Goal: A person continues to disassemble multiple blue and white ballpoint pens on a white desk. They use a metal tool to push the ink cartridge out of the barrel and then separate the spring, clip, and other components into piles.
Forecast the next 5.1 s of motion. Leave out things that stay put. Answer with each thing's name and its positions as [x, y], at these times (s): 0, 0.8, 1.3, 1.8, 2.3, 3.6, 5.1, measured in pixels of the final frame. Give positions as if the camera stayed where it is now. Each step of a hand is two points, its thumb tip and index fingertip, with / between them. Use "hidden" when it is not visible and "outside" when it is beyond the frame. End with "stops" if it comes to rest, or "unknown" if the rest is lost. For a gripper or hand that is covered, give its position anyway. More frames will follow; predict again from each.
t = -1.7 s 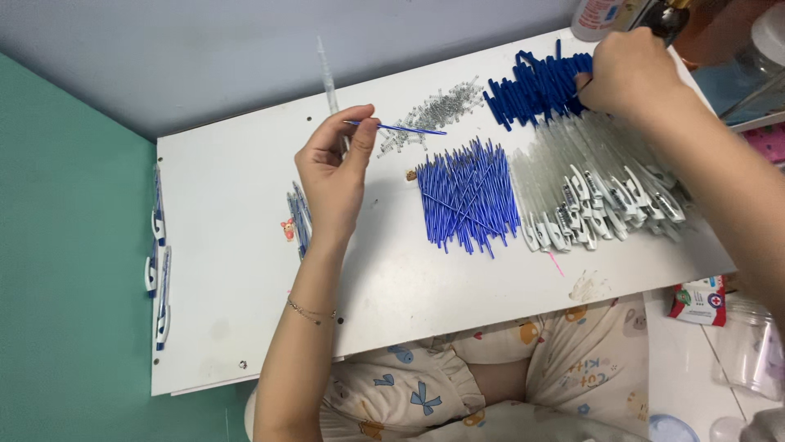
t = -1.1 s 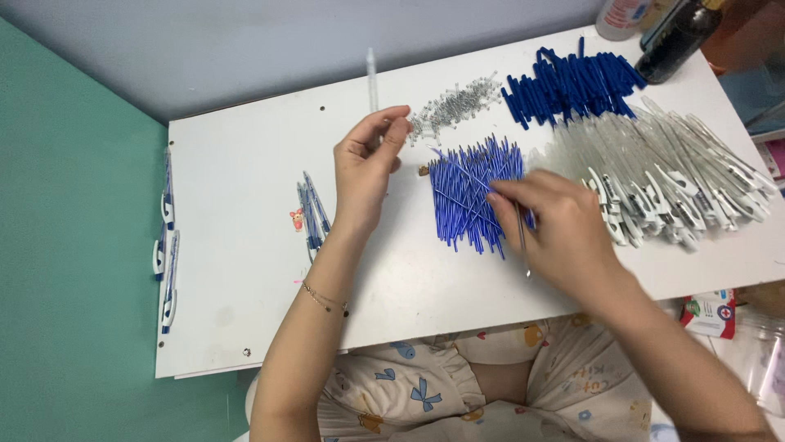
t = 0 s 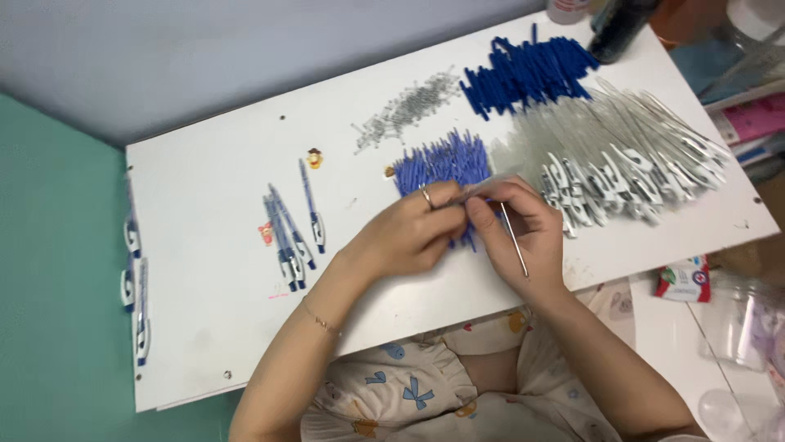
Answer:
thin metal tool: [514, 239] [703, 163] [665, 126] [473, 129] [480, 136] [438, 177] [564, 72]
clear pen barrel with white clip: [481, 188] [663, 131] hidden hidden hidden hidden hidden
blue and white pen: [312, 206] [323, 150] [333, 105] [355, 125] [365, 127] [304, 118] [289, 114]
left hand: [455, 229]/[463, 234] [316, 191]/[305, 192] [355, 138]/[346, 102] [412, 180]/[359, 99] [419, 186]/[373, 105] [370, 154]/[297, 93] [317, 112]/[320, 112]
right hand: [470, 199]/[470, 195] [673, 141]/[681, 143] [591, 106]/[533, 96] [430, 143]/[418, 148] [426, 150]/[415, 153] [401, 166]/[394, 178] [555, 53]/[573, 60]

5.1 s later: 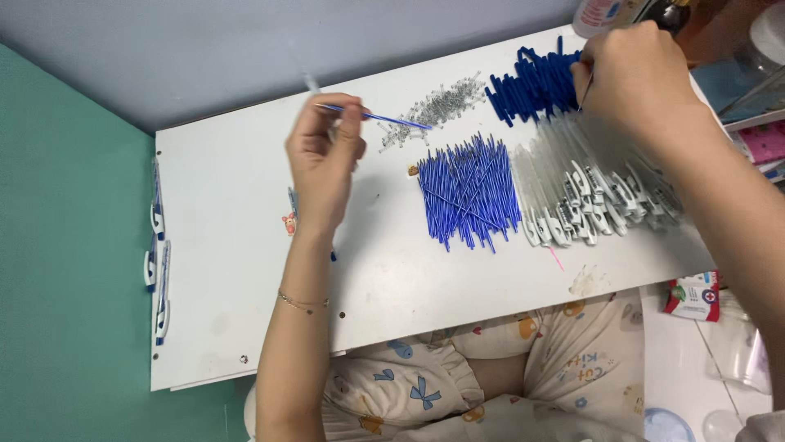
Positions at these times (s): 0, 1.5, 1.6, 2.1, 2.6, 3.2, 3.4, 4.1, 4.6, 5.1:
thin metal tool: [587, 86] [492, 279] [491, 279] [504, 273] [636, 291] [742, 213] [752, 214] [554, 135] [507, 141] [501, 148]
blue and white pen: [326, 108] [369, 124] [365, 123] [422, 126] [640, 196] [702, 148] [700, 150] hidden hidden hidden
blue ink refill: [374, 117] [458, 211] [458, 211] hidden hidden hidden hidden hidden hidden hidden
blue and white pen: hidden hidden hidden hidden hidden hidden hidden [379, 97] [407, 111] [409, 116]
left hand: [353, 108]/[354, 108] [391, 144]/[374, 144] [390, 142]/[370, 144] [446, 166]/[449, 165] [406, 163]/[387, 135] [315, 215]/[322, 216] [314, 215]/[307, 199] [423, 164]/[398, 93] [442, 173]/[431, 108] [442, 176]/[429, 121]
right hand: [580, 67]/[597, 75] [465, 242]/[482, 248] [463, 245]/[480, 249] [473, 235]/[471, 229] [630, 211]/[636, 204] [718, 182]/[724, 169] [725, 178]/[729, 167] [509, 126]/[477, 130] [460, 145]/[453, 146] [451, 148]/[442, 156]

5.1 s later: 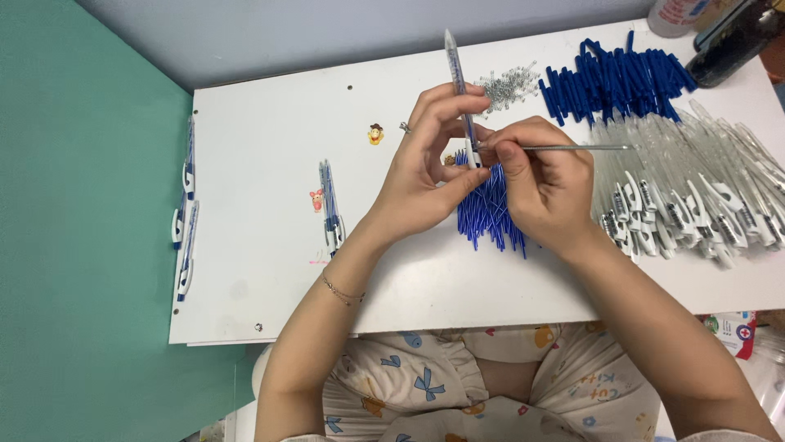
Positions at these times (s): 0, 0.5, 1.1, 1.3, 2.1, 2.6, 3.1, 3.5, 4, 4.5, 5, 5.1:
thin metal tool: [558, 147] [510, 180] [510, 191] [513, 193] [508, 195] [620, 150] [591, 106] [536, 239] [507, 263] [541, 251] outside outside
blue and white pen: [462, 101] [422, 85] [412, 81] [419, 83] [346, 113] [347, 54] [403, 70] [455, 96] [422, 91] [519, 143] outside outside
blue ink refill: hidden hidden hidden hidden [402, 110] [403, 97] [444, 123] [484, 157] [492, 195] hidden hidden hidden
dark blue pen plunger: hidden hidden [465, 160] [466, 161] [449, 157] hidden hidden hidden hidden hidden hidden hidden
left hand: [488, 169]/[484, 108] [470, 144]/[444, 87] [456, 136]/[431, 86] [457, 137]/[438, 93] [344, 88]/[350, 59] [375, 74]/[382, 76] [431, 98]/[435, 101] [476, 130]/[481, 128] [431, 120]/[427, 111] [528, 184]/[559, 159] [360, 201]/[341, 187] [360, 202]/[344, 188]
right hand: [503, 141]/[491, 148] [474, 166]/[468, 155] [476, 170]/[462, 172] [476, 168]/[462, 177] [468, 174]/[456, 175] [594, 124]/[595, 126] [591, 93]/[622, 80] [502, 196]/[499, 176] [498, 220]/[511, 212] [517, 221]/[526, 190] outside outside

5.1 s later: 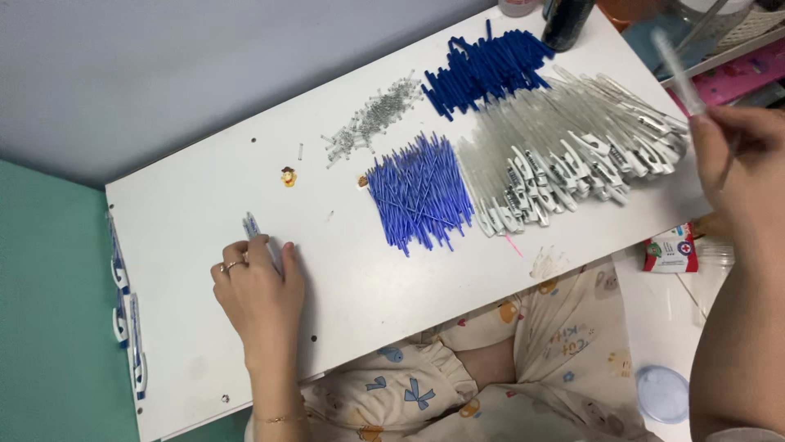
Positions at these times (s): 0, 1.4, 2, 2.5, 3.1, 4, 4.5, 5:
thin metal tool: [729, 166] hidden [395, 240] [408, 253] [410, 256] [412, 247] [457, 177] [445, 180]
blue and white pen: [681, 80] [601, 114] hidden hidden hidden hidden hidden hidden
blue and white pen: [118, 254] [118, 254] [118, 254] [128, 247] [215, 262] [276, 240] stops
blue and white pen: [119, 318] [119, 318] hidden hidden hidden [239, 296] [242, 308] [242, 308]
blue and white pen: [136, 346] [136, 346] [136, 346] [125, 373] [171, 367] [253, 356] [253, 321] [253, 321]
blue and white pen: [263, 242] [259, 228] hidden hidden hidden hidden [329, 176] [339, 174]
left hand: [285, 247]/[266, 238] [262, 255]/[251, 237] [146, 281]/[115, 290] [142, 286]/[124, 292] [244, 302]/[231, 306] [310, 281]/[255, 295] [337, 181]/[313, 135] [351, 182]/[323, 167]
right hand: [695, 121]/[700, 114] [607, 143]/[597, 130] [367, 238]/[362, 238] [379, 248]/[373, 248] [381, 251]/[376, 251] [381, 241]/[375, 241] [432, 182]/[407, 192] [400, 192]/[392, 193]

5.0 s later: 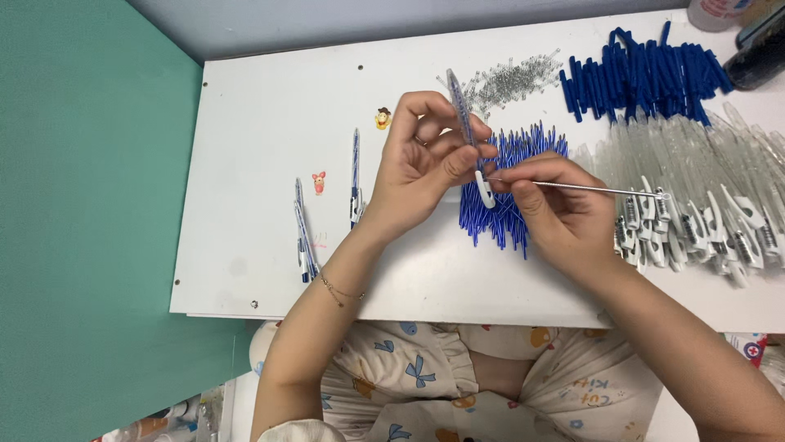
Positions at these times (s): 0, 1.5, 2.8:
thin metal tool: [577, 188] [575, 200] [573, 226]
blue and white pen: [471, 139] [475, 149] [466, 156]
left hand: [472, 151]/[448, 124] [477, 160]/[462, 133] [470, 168]/[468, 134]
right hand: [518, 182]/[507, 179] [509, 184]/[497, 185] [511, 206]/[503, 197]

